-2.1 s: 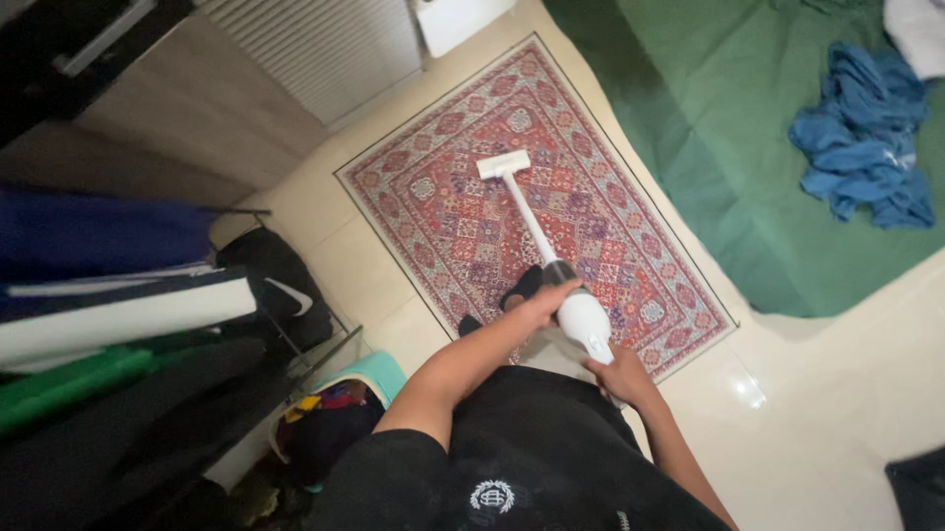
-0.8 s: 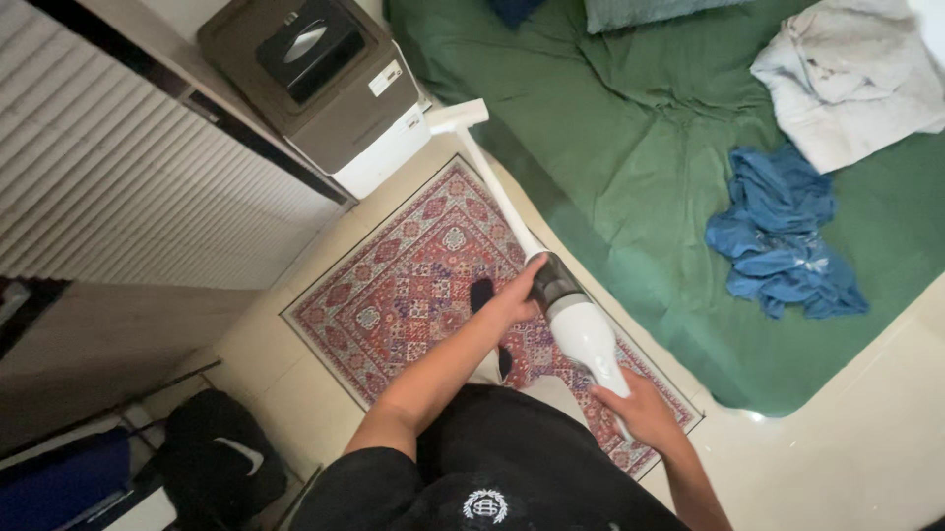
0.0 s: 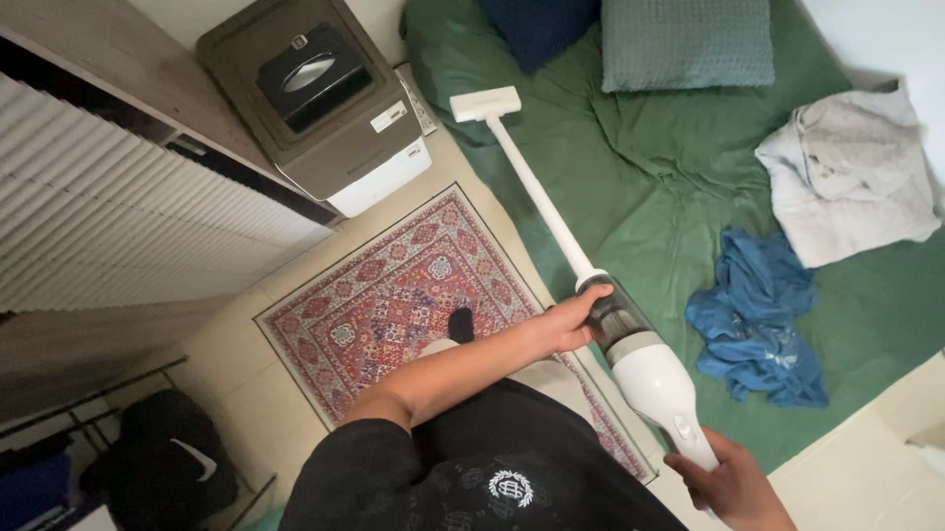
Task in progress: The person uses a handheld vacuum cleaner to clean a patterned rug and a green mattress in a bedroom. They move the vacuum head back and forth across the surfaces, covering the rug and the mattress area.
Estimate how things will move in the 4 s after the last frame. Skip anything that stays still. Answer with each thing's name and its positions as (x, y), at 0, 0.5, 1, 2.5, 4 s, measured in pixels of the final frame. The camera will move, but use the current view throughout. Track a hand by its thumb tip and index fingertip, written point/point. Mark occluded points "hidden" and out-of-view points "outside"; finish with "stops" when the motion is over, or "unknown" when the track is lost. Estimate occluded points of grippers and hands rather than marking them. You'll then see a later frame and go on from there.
white handheld stick vacuum cleaner: (613, 316) (651, 289) (632, 250) (519, 93) (608, 274)
left hand: (608, 288)/(615, 296) (635, 261)/(645, 271) (619, 226)/(626, 236) (507, 80)/(529, 96) (595, 245)/(613, 258)
right hand: (667, 457)/(670, 440) (719, 394)/(722, 390) (696, 346)/(692, 347) (549, 141)/(562, 149) (651, 386)/(654, 380)

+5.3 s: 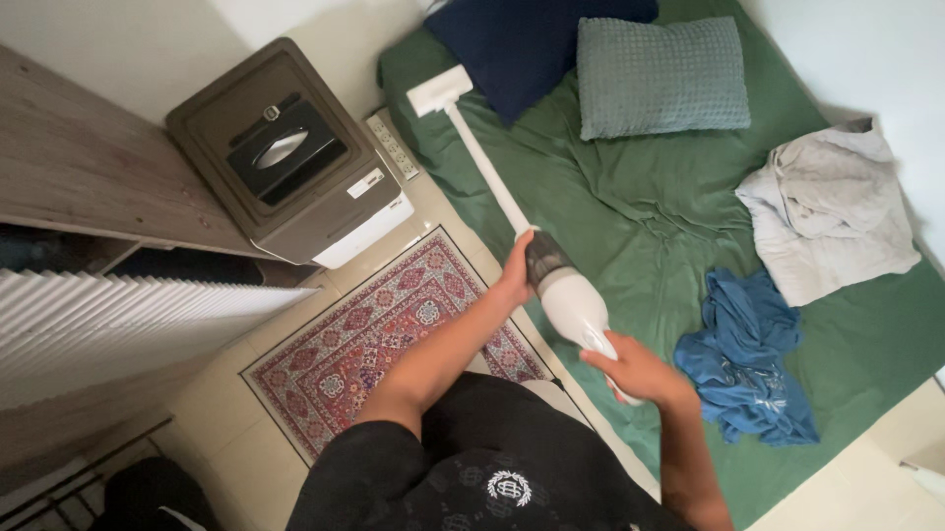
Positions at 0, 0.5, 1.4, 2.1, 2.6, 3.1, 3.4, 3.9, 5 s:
white handheld stick vacuum cleaner: (545, 260) (593, 328) (561, 264) (541, 253) (592, 339) (561, 299) (569, 308) (618, 362) (555, 283)
left hand: (529, 230)/(549, 239) (579, 293)/(594, 304) (550, 230)/(564, 244) (540, 234)/(551, 246) (590, 314)/(595, 324) (554, 272)/(561, 277) (560, 279)/(570, 286) (604, 331)/(614, 339) (545, 257)/(561, 264)
right hand: (583, 352)/(589, 356) (646, 442)/(650, 449) (601, 359)/(608, 373) (561, 340)/(562, 343) (638, 455)/(636, 453) (592, 397)/(598, 391) (602, 407)/(608, 399) (672, 489)/(671, 470) (588, 383)/(594, 366)

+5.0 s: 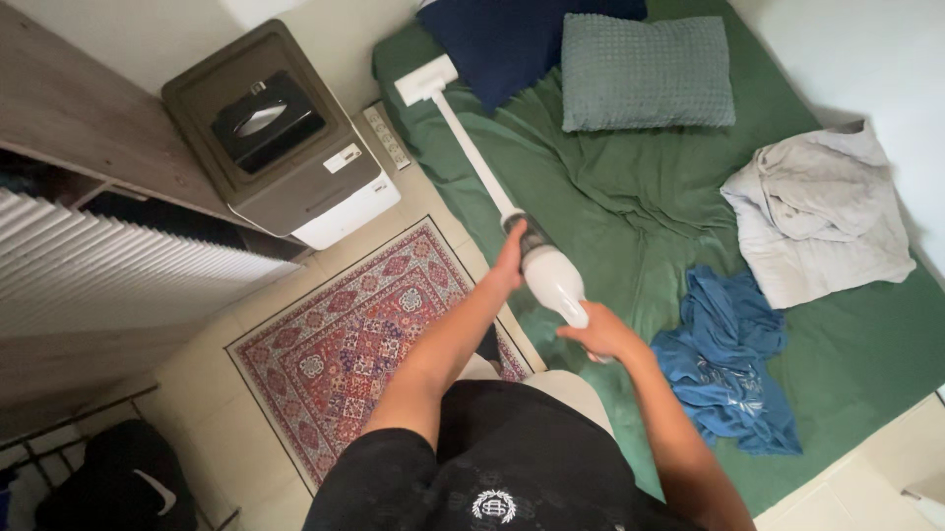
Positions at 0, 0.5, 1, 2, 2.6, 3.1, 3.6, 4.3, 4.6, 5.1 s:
white handheld stick vacuum cleaner: (532, 240) (603, 287) (544, 238) (536, 331) (522, 347) (470, 294) (445, 260) (504, 328) (502, 314) (450, 233)
left hand: (523, 219)/(540, 229) (586, 267)/(614, 277) (529, 226)/(557, 233) (520, 316)/(548, 321) (509, 325)/(531, 338) (457, 276)/(486, 287) (434, 242)/(458, 253) (497, 305)/(520, 318) (494, 291)/(514, 301) (441, 214)/(464, 225)
right hand: (560, 332)/(567, 319) (661, 400)/(664, 379) (586, 342)/(592, 325) (590, 445)/(602, 423) (568, 434)/(571, 433) (502, 380)/(509, 376) (478, 340)/(483, 341) (548, 427)/(554, 419) (548, 401)/(552, 397) (487, 303)/(490, 303)

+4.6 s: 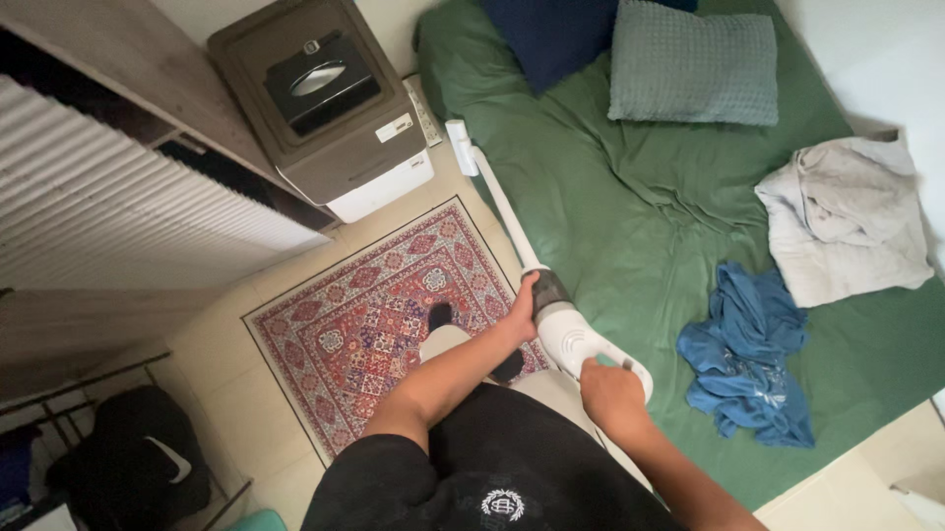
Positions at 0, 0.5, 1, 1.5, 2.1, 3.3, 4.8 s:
white handheld stick vacuum cleaner: (548, 292) (501, 209) (498, 194) (476, 199) (470, 176) (532, 309) (485, 238)
left hand: (538, 271)/(556, 282) (492, 190)/(512, 204) (493, 178)/(509, 190) (468, 191)/(496, 205) (461, 163)/(483, 177) (551, 309)/(532, 316) (499, 243)/(492, 248)
right hand: (591, 379)/(595, 375) (535, 280)/(537, 281) (531, 273)/(536, 268) (498, 265)/(501, 255) (490, 245)/(494, 244) (555, 410)/(565, 403) (486, 324)/(502, 318)

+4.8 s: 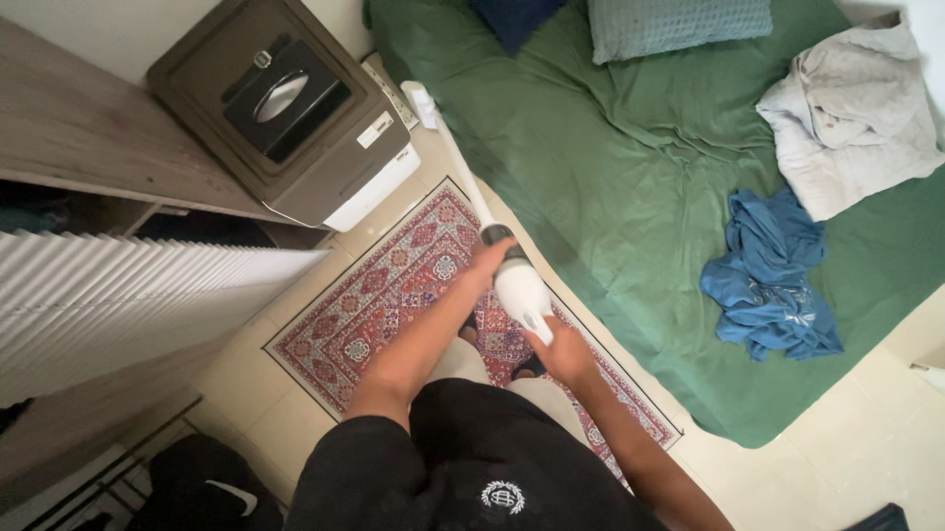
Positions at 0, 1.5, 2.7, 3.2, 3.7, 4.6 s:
white handheld stick vacuum cleaner: (501, 240) (594, 330) (611, 481) (570, 427) (603, 434) (630, 377)
left hand: (514, 239)/(507, 242) (603, 321)/(589, 323) (623, 474)/(615, 467) (567, 408)/(570, 402) (626, 437)/(591, 406) (628, 352)/(629, 357)
right hand: (525, 335)/(538, 323) (651, 434)/(653, 418) outside outside/(610, 530) outside (644, 502)/(653, 497)

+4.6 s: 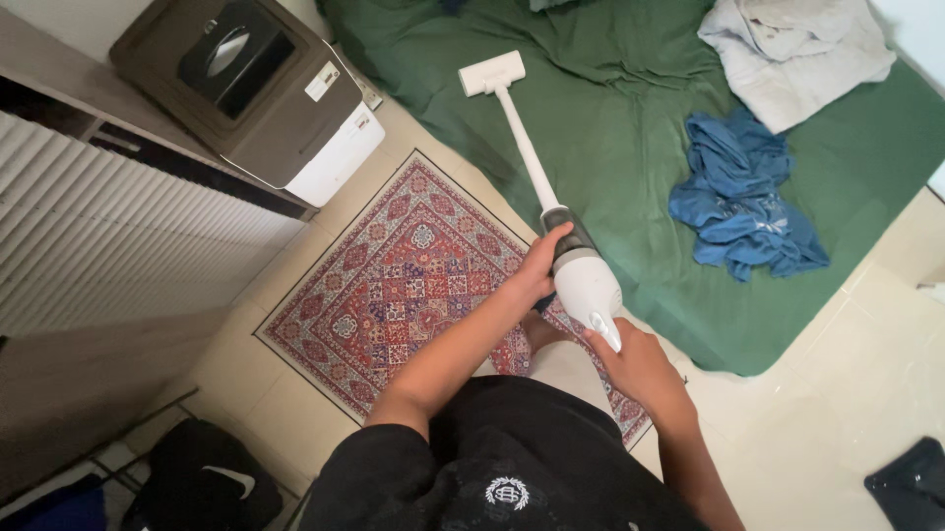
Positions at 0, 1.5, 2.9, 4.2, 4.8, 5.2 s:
white handheld stick vacuum cleaner: (569, 236) (667, 162) (595, 131) (596, 183) (644, 235) (600, 177)
left hand: (569, 224)/(574, 232) (662, 156)/(671, 165) (597, 132)/(602, 146) (594, 178)/(597, 185) (637, 226)/(639, 227) (585, 171)/(605, 182)
right hand: (587, 332)/(602, 337) (748, 252)/(752, 245) (622, 199)/(635, 209) (623, 287)/(628, 270) (704, 351)/(704, 333) (646, 275)/(655, 258)

